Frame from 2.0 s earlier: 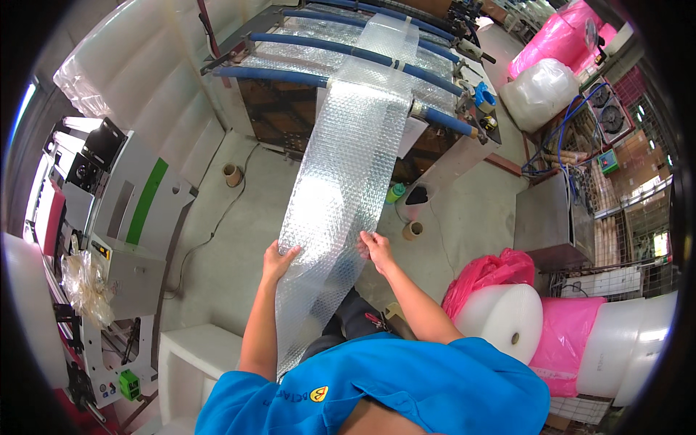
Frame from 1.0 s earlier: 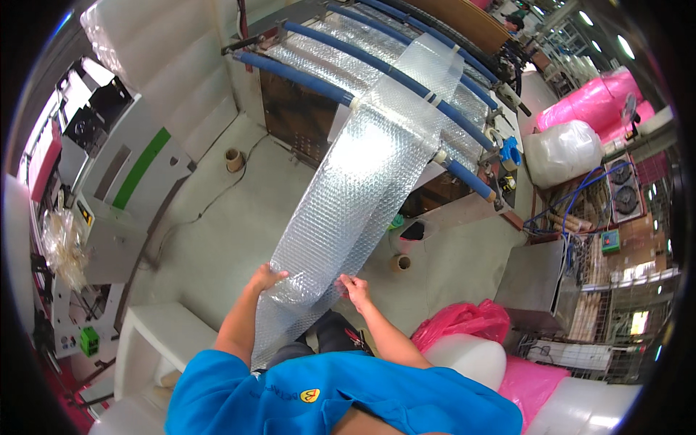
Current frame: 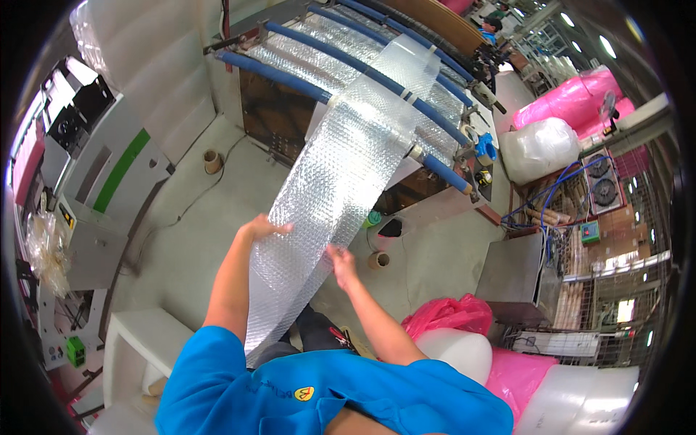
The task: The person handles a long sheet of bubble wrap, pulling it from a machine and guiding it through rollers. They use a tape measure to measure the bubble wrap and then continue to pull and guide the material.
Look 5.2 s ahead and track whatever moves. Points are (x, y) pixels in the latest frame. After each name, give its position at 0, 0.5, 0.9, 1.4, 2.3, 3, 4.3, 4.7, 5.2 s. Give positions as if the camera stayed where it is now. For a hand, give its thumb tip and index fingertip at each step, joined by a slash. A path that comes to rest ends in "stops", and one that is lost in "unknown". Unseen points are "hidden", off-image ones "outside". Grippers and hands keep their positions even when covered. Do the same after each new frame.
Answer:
long clear bubble wrap sheet: (332, 196) (318, 217) (316, 213) (323, 204) (333, 188) (330, 194) (309, 228) (316, 210) (327, 192)
left hand: (289, 230)/(277, 222) (248, 261)/(241, 255) (256, 256)/(249, 255) (256, 257)/(248, 255) (284, 212)/(274, 210) (285, 245)/(269, 235) (260, 282)/(248, 266) (260, 284)/(247, 270) (287, 234)/(269, 226)
right hand: (330, 248)/(329, 248) (326, 275)/(322, 280) (324, 273)/(320, 278) (322, 276)/(318, 280) (343, 231)/(338, 239) (321, 269)/(319, 271) (323, 274)/(319, 279) (318, 278)/(315, 282) (345, 233)/(339, 239)

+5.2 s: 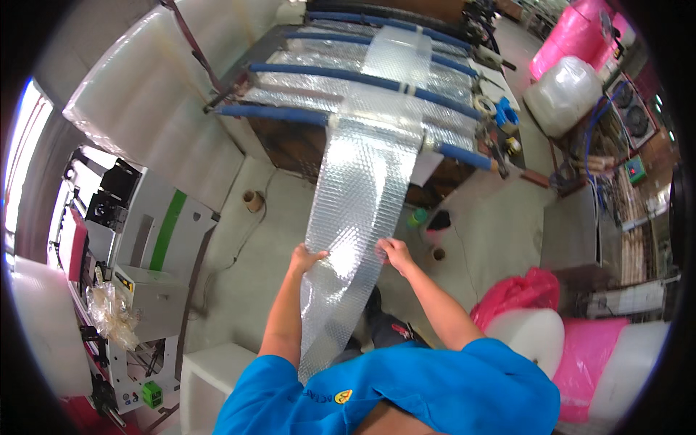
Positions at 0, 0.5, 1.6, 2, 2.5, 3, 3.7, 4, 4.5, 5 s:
long clear bubble wrap sheet: (357, 207) (361, 182) (346, 244) (333, 266) (352, 245) (362, 220) (348, 246) (347, 250) (345, 236) (351, 232)
left hand: (328, 256)/(312, 251) (329, 239)/(319, 235) (312, 309)/(295, 303) (308, 310)/(303, 306) (312, 307)/(304, 306) (327, 246)/(319, 248) (332, 250)/(326, 245) (321, 273)/(311, 267) (296, 273)/(287, 274) (312, 296)/(299, 290)
right hand: (383, 242)/(379, 248) (393, 215)/(391, 218) (370, 290)/(369, 292) (348, 292)/(349, 279) (373, 306)/(377, 307) (378, 252)/(377, 256) (337, 284)/(319, 291) (332, 338)/(330, 340) (365, 281)/(362, 283) (370, 287)/(368, 288)

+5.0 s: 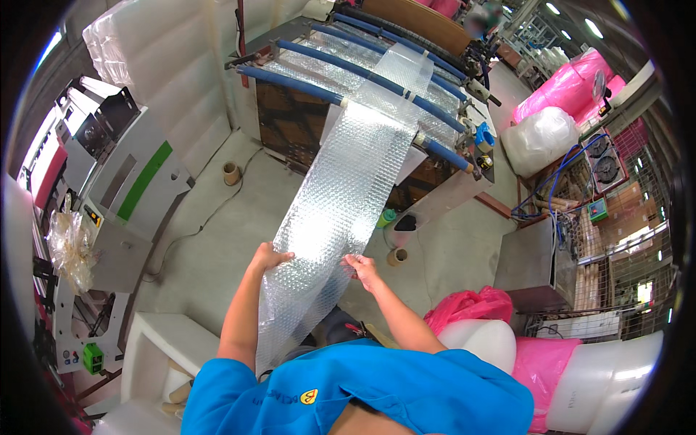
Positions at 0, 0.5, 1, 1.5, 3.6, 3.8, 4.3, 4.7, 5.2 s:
long clear bubble wrap sheet: (339, 201) (345, 199) (350, 184) (345, 184) (340, 190) (345, 187) (341, 191) (331, 218) (334, 215)
left hand: (291, 256)/(277, 250) (297, 253)/(286, 249) (323, 193)/(309, 191) (313, 210)/(305, 208) (295, 244)/(280, 243) (306, 226)/(292, 227) (294, 250)/(277, 248) (289, 257)/(275, 256) (284, 252)/(273, 248)
right hand: (348, 256)/(344, 259) (349, 254)/(345, 259) (375, 197)/(371, 200) (339, 255)/(339, 259) (349, 242)/(348, 246) (359, 224)/(357, 228) (342, 256)/(341, 256) (350, 258)/(349, 263) (355, 256)/(352, 261)

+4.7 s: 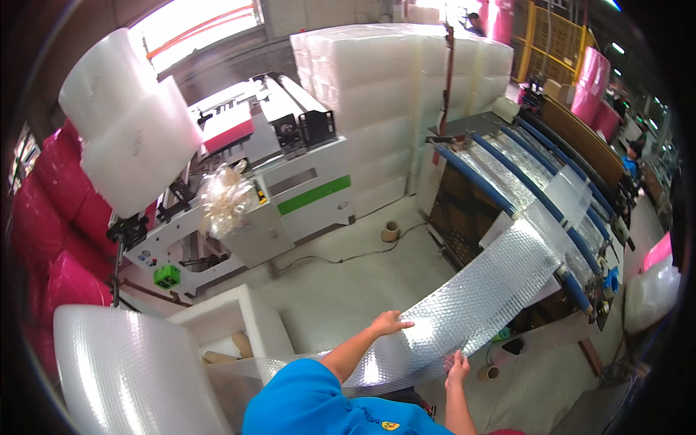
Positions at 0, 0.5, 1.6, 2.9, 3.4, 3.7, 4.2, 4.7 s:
long clear bubble wrap sheet: (462, 310) (467, 308) (481, 291) (472, 296) (467, 300) (471, 299) (470, 298) (482, 289)
left hand: (413, 325)/(400, 318) (412, 319)/(402, 311) (409, 317)/(401, 320) (411, 322)/(401, 316) (408, 325)/(397, 315) (403, 328)/(391, 317) (403, 331)/(387, 317) (433, 312)/(416, 302)
right hand: (459, 350)/(455, 354) (464, 350)/(458, 354) (452, 349)/(447, 351) (444, 349)/(441, 351) (446, 352)/(441, 354) (444, 351)/(441, 354) (439, 354)/(436, 358) (467, 334)/(462, 337)

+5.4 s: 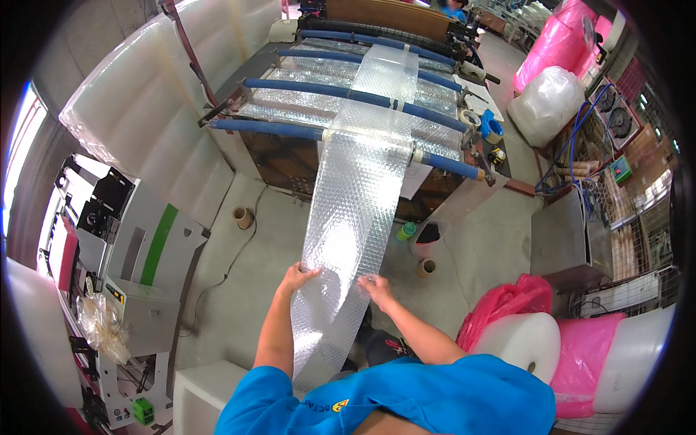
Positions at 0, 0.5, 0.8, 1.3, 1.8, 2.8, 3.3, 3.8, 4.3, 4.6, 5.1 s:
long clear bubble wrap sheet: (350, 223) (338, 252) (333, 259) (334, 262) (345, 244) (348, 225) (336, 256) (344, 235) (348, 228) (349, 226) (349, 222)
left hand: (320, 272)/(306, 269) (295, 332)/(285, 331) (281, 327)/(273, 331) (285, 328)/(278, 329) (299, 331)/(289, 328) (314, 291)/(299, 290) (297, 325)/(292, 314) (305, 335)/(303, 325) (314, 337)/(306, 331) (312, 334)/(301, 327) (315, 294)/(301, 289)
right hand: (361, 280)/(361, 281) (353, 316)/(352, 319) (352, 317)/(352, 321) (357, 315)/(356, 320) (354, 320)/(356, 323) (364, 266)/(365, 266) (349, 325)/(347, 323) (332, 323)/(316, 326) (306, 348)/(300, 351) (327, 353)/(328, 353) (360, 285)/(358, 283)

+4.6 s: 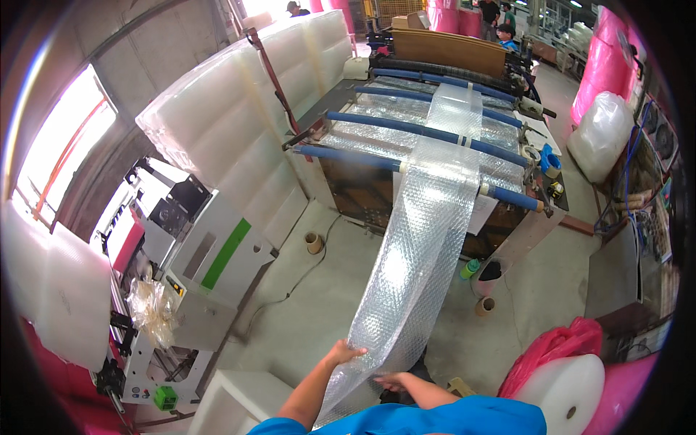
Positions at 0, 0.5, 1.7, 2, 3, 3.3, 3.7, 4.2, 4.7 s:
long clear bubble wrap sheet: (415, 256) (417, 250) (412, 254) (412, 264) (417, 261) (419, 250) (422, 243) (414, 253) (407, 271)
left hand: (367, 353)/(357, 347) (377, 316)/(364, 311) (372, 330)/(362, 327) (366, 344)/(358, 338) (356, 347)/(346, 345) (367, 325)/(355, 326) (384, 283)/(373, 283) (375, 304)/(365, 303) (344, 307)/(337, 317)
right hand: (377, 377)/(378, 378) (421, 310)/(419, 310) (400, 339)/(399, 337) (419, 326)/(425, 324) (414, 343)/(412, 343) (423, 319)/(422, 321) (441, 270)/(438, 271) (415, 322)/(414, 323) (422, 325)/(418, 327)

